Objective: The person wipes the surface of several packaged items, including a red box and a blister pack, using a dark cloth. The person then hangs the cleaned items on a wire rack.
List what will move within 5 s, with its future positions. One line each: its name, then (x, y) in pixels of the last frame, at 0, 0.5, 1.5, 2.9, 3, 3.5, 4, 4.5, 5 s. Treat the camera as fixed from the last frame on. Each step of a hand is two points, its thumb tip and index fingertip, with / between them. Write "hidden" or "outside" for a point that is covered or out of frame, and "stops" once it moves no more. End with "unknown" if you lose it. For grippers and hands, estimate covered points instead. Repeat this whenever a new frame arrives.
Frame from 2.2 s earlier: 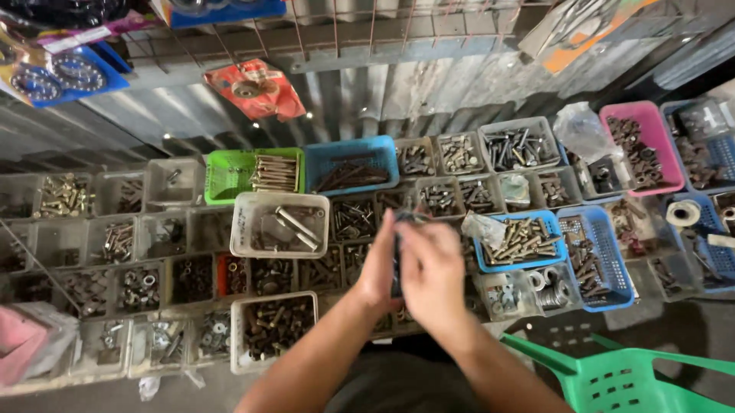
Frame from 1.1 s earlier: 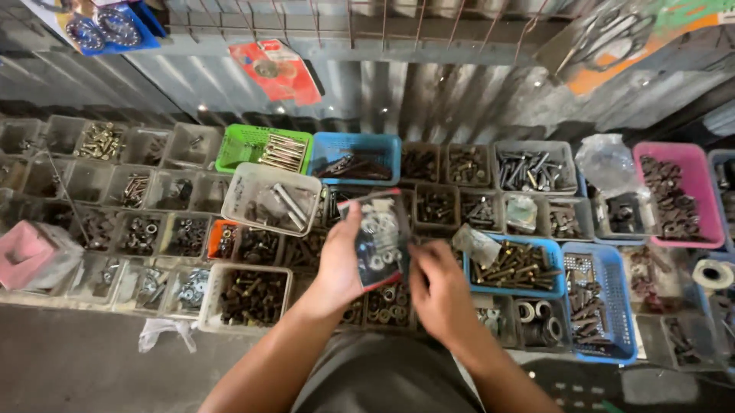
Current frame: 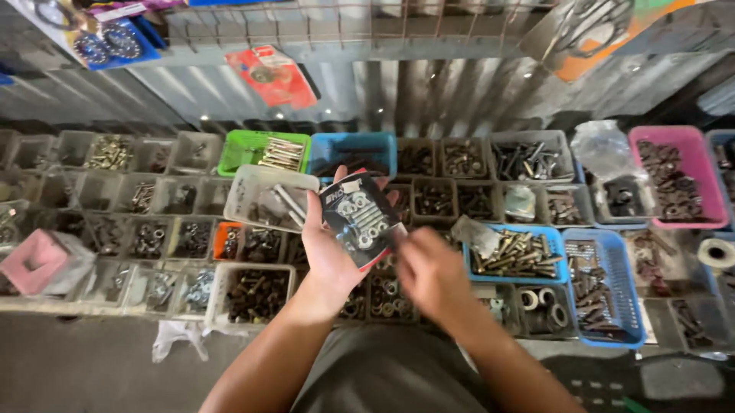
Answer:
black and red blister pack of bolts and washers: (359, 219) (362, 209) (371, 232) (389, 266) (384, 253) (365, 249) (356, 253) (356, 259) (360, 261)
small dark cloth: (399, 241) (355, 244) (375, 213) (406, 223) (378, 248) (365, 226) stops
left hand: (308, 191)/(340, 166) (305, 191)/(346, 153) (345, 194)/(381, 174) (358, 227)/(397, 227) (350, 223)/(389, 225) (335, 211)/(366, 226) (335, 216)/(360, 228) (344, 228)/(361, 228) (343, 229)/(361, 233)
right hand: (398, 255)/(395, 246) (376, 264)/(369, 236) (380, 226)/(376, 204) (411, 241)/(396, 216) (392, 260)/(371, 234) (378, 249)/(359, 220) (362, 242)/(350, 224) (363, 245)/(356, 224) (370, 239)/(355, 224)

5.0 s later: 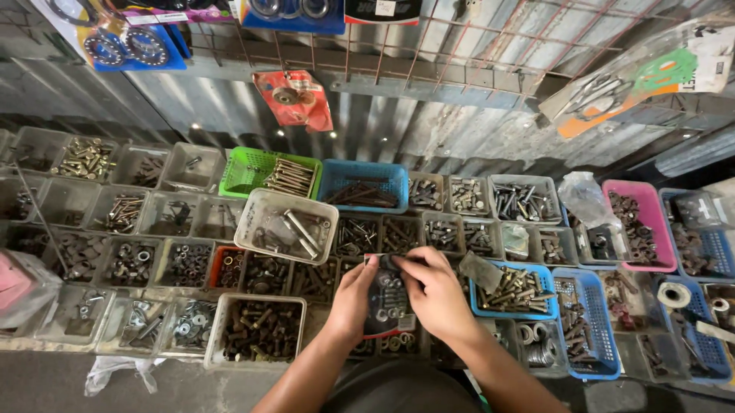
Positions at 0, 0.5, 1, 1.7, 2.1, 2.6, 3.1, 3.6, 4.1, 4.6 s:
black and red blister pack of bolts and washers: (388, 297) (377, 292) (368, 287) (376, 300) (380, 301) (360, 304) (347, 292) (358, 275) (337, 252) (320, 249)
small dark cloth: (397, 264) (377, 286) (366, 280) (376, 292) (381, 294) (357, 286) (342, 274) (353, 241) (333, 265) (311, 262)
left hand: (371, 263)/(388, 268) (362, 263)/(376, 258) (343, 253)/(364, 266) (358, 265)/(375, 281) (360, 265)/(378, 282) (341, 267)/(359, 284) (327, 256)/(347, 267) (333, 242)/(355, 253) (314, 227)/(335, 244) (295, 228)/(316, 247)
right hand: (407, 276)/(393, 260) (389, 305)/(371, 272) (385, 290)/(369, 275) (390, 310)/(373, 299) (395, 309)/(379, 298) (371, 291)/(357, 283) (351, 277)/(342, 269) (365, 241)/(351, 232) (341, 267)/(328, 257) (320, 264)/(310, 258)

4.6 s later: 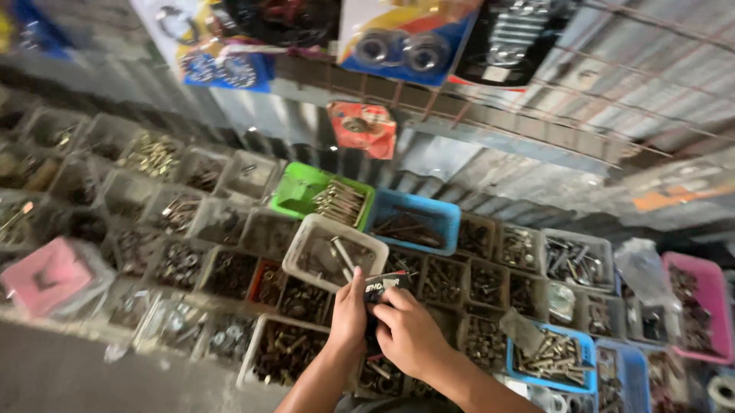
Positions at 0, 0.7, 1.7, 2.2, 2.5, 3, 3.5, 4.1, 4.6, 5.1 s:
black and red blister pack of bolts and washers: (378, 302) (388, 307) (409, 315) (414, 293) (413, 300) (414, 311) (427, 321) (431, 322) (425, 321) (430, 357)
small dark cloth: (373, 321) (384, 325) (408, 330) (412, 313) (411, 322) (414, 334) (428, 344) (434, 344) (434, 346) (448, 346)
left hand: (357, 274)/(374, 298) (366, 279)/(387, 297) (390, 283)/(406, 304) (392, 259)/(410, 282) (394, 268)/(410, 290) (393, 277)/(412, 298) (409, 285)/(426, 307) (413, 288)/(430, 311) (401, 286)/(419, 305) (416, 305)/(438, 324)
right hand: (381, 325)/(372, 317) (392, 330)/(385, 323) (416, 338)/(408, 328) (417, 324)/(406, 303) (418, 330)/(406, 311) (421, 341)/(409, 323) (436, 348)/(426, 331) (440, 354)/(428, 332) (439, 367)/(426, 322) (445, 362)/(441, 329)

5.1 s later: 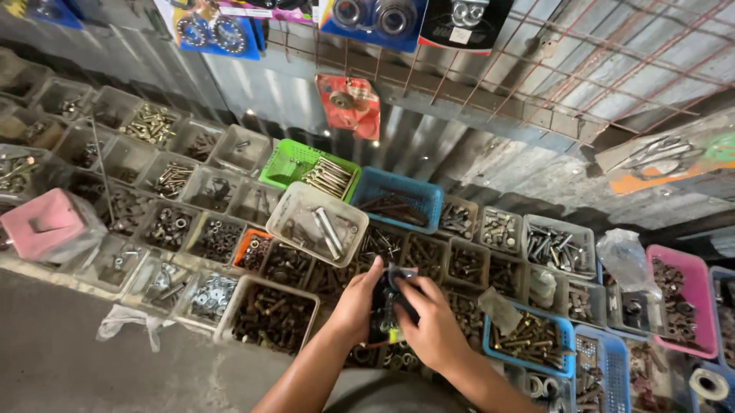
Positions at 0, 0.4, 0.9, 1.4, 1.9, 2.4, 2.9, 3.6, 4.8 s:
black and red blister pack of bolts and washers: (387, 310) (397, 337) (391, 333) (393, 332) (386, 326) (375, 312) (387, 309) (369, 268) (378, 238)
small dark cloth: (401, 296) (403, 301) (395, 285) (398, 292) (387, 312) (371, 302) (385, 270) (360, 281) (377, 220)
left hand: (375, 262)/(395, 280) (381, 284)/(411, 300) (379, 275)/(416, 287) (386, 300)/(410, 304) (371, 295)/(393, 301) (358, 282)/(383, 282) (367, 272)/(390, 274) (345, 249)/(371, 251) (364, 203)/(382, 218)
right hand: (398, 311)/(395, 280) (402, 311)/(406, 287) (394, 318)/(385, 297) (401, 333)/(397, 300) (395, 347)/(386, 313) (386, 327)/(372, 293) (399, 301)/(390, 269) (362, 303)/(354, 272) (386, 245)/(376, 218)

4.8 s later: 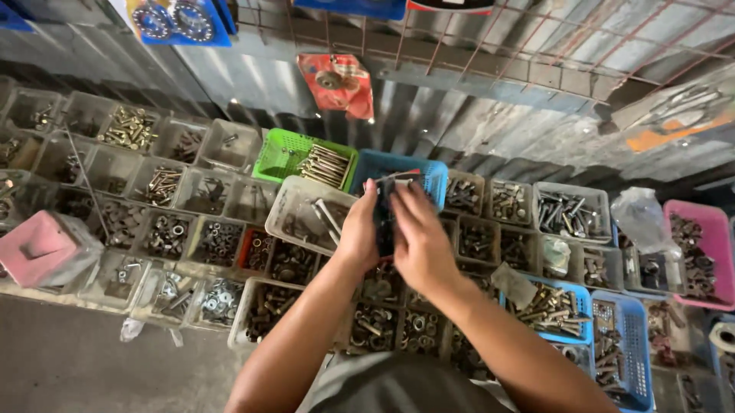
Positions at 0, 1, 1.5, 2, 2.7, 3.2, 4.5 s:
black and red blister pack of bolts and washers: (389, 213) outside (404, 4) (411, 77) (395, 261) (406, 254) (409, 296)
small dark cloth: (387, 195) outside outside (411, 32) (388, 248) (405, 239) (405, 265)
left hand: (370, 178)/(392, 191) outside outside outside/(438, 7) (365, 242)/(409, 237) (384, 242)/(403, 239) (397, 267)/(420, 267)
right hand: (398, 221)/(385, 194) (391, 20)/outside (450, 13)/outside (436, 104)/(409, 38) (390, 301)/(382, 262) (413, 269)/(405, 243) (415, 293)/(411, 260)

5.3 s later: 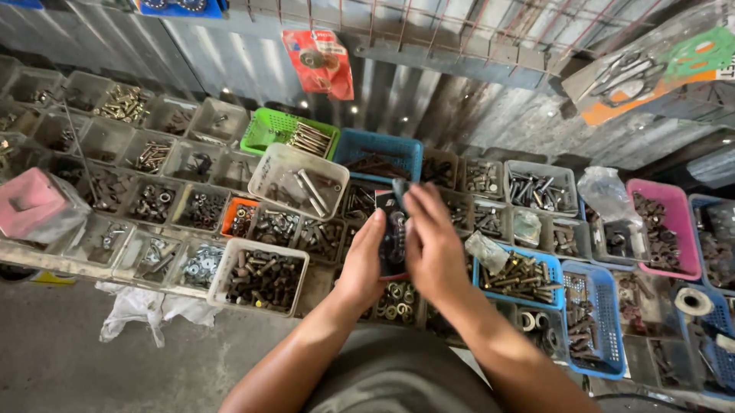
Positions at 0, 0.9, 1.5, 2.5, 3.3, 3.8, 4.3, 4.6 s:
black and red blister pack of bolts and washers: (393, 236) (392, 219) (376, 209) (369, 208) (362, 202) (379, 202) (393, 188) (412, 48)
small dark cloth: (401, 192) (379, 249) (368, 239) (411, 239) (400, 239) (370, 234) (404, 293) hidden
left hand: (378, 213)/(392, 211) (369, 212)/(400, 217) (346, 213)/(351, 202) (334, 206)/(342, 197) (327, 198)/(332, 192) (344, 192)/(358, 185) (379, 182)/(373, 162) (408, 51)/(387, 10)
right hand: (408, 223)/(402, 196) (396, 258)/(374, 219) (393, 261)/(371, 235) (412, 251)/(392, 235) (399, 252)/(384, 232) (384, 269)/(367, 252) (432, 198)/(431, 180) (422, 61)/(451, 11)

